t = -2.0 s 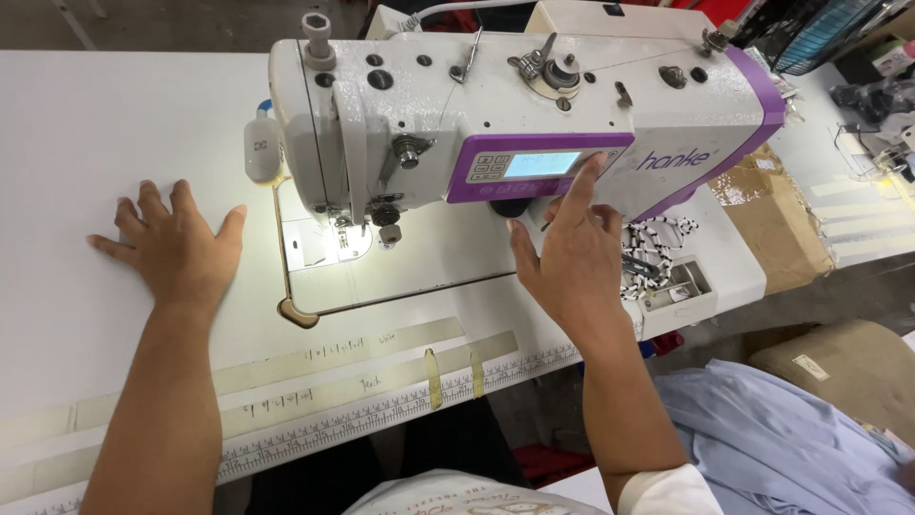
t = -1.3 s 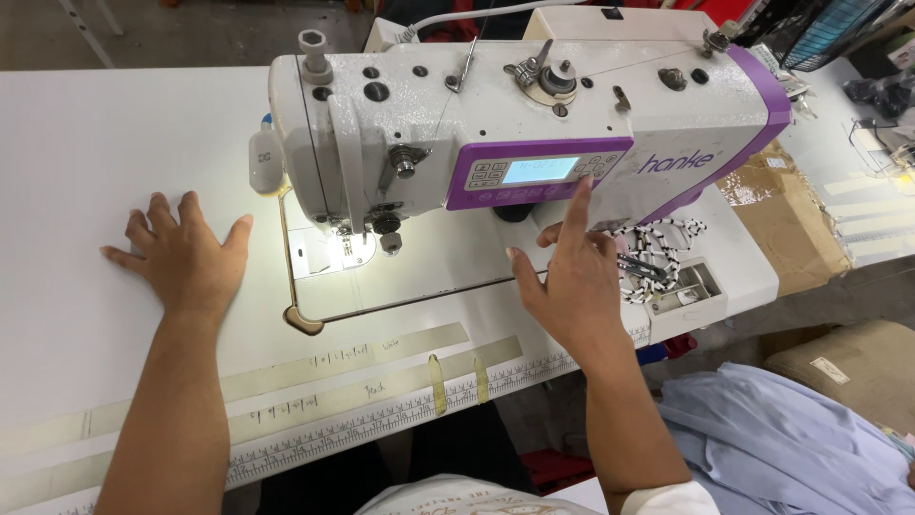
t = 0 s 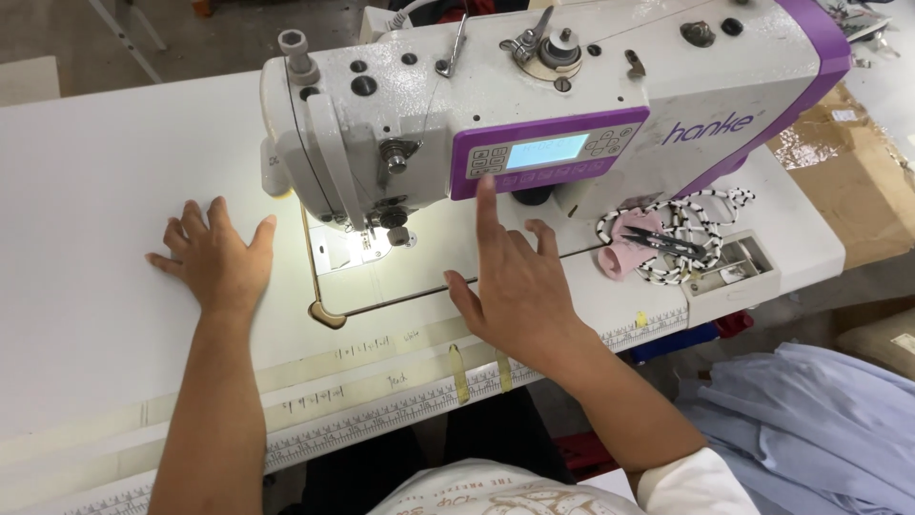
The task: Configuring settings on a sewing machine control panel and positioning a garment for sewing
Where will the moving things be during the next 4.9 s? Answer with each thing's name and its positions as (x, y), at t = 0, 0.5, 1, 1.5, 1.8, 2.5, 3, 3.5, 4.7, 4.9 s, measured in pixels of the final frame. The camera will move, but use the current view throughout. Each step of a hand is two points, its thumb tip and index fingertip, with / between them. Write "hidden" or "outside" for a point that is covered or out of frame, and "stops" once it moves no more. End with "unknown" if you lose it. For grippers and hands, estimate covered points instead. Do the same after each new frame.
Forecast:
right hand: (448, 271)/(489, 187) (425, 257)/(476, 183) (431, 259)/(475, 183) (441, 266)/(484, 182) (441, 265)/(480, 185) (531, 232)/(613, 157) (520, 238)/(596, 162) (525, 230)/(599, 158) (546, 211)/(629, 138) (548, 212)/(629, 138)

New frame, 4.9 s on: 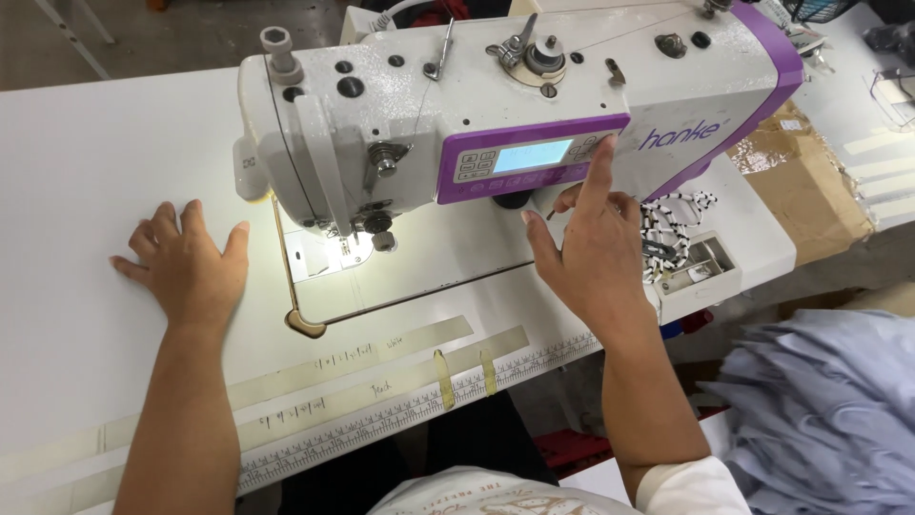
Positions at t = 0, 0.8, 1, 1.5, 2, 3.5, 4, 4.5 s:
right hand: (530, 215)/(609, 142) (512, 245)/(582, 164) (518, 232)/(593, 152) (516, 225)/(591, 146) (518, 233)/(591, 147) (521, 227)/(589, 145) (518, 227)/(591, 146) (512, 240)/(579, 163)

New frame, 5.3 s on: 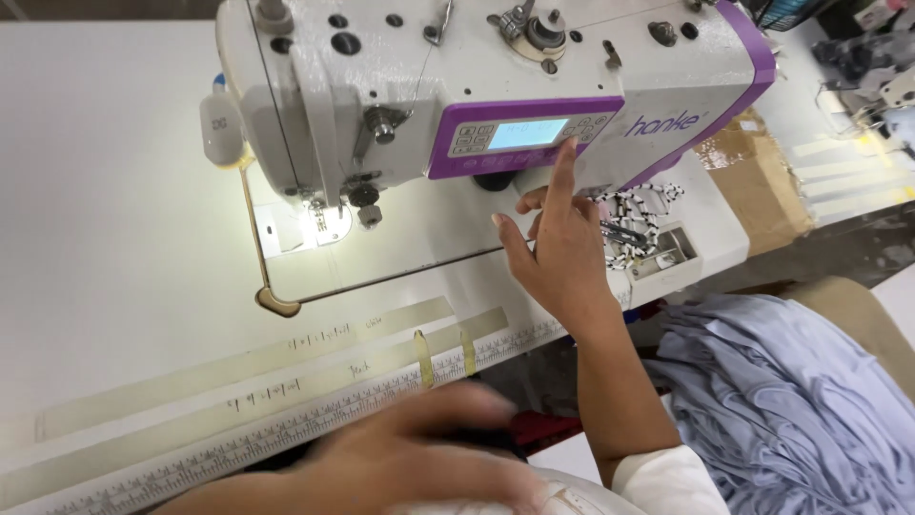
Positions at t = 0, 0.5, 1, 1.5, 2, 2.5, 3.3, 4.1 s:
right hand: (502, 219)/(570, 144) (503, 222)/(572, 140) (510, 222)/(579, 144) (524, 210)/(607, 136) (508, 201)/(591, 133) (512, 212)/(599, 134) (493, 206)/(571, 138) (440, 268)/(491, 178)

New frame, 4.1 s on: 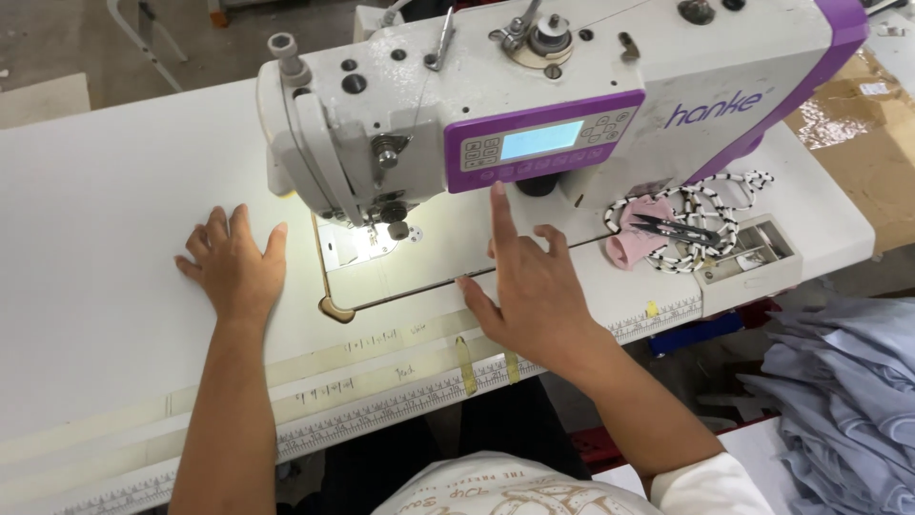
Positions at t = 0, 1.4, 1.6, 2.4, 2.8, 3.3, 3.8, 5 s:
right hand: (463, 278)/(505, 188) (450, 266)/(495, 173) (444, 254)/(476, 174) (426, 246)/(469, 171) (427, 247)/(470, 173) (427, 247)/(470, 174) (429, 248)/(471, 173) (434, 255)/(473, 171)

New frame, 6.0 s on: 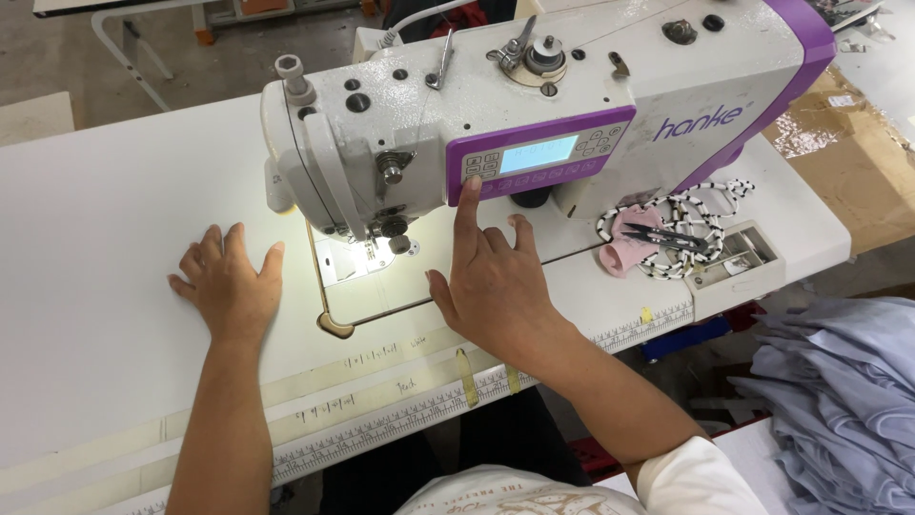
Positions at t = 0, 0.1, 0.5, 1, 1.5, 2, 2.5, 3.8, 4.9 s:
right hand: (435, 270)/(474, 187) (435, 271)/(474, 188) (434, 271)/(474, 187) (434, 277)/(476, 189) (435, 277)/(474, 190) (436, 278)/(475, 189) (519, 248)/(602, 167) (535, 234)/(608, 156) (485, 310)/(497, 251)

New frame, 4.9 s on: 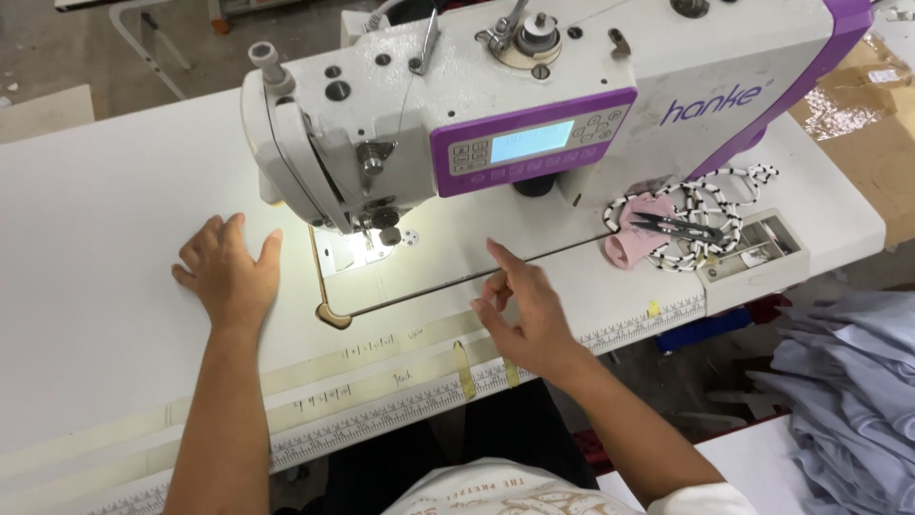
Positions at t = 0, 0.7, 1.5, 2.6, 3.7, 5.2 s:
right hand: (480, 303)/(491, 243) (553, 240)/(603, 173) (545, 204)/(618, 124) (536, 216)/(620, 131) (530, 218)/(608, 140) (550, 219)/(621, 124)

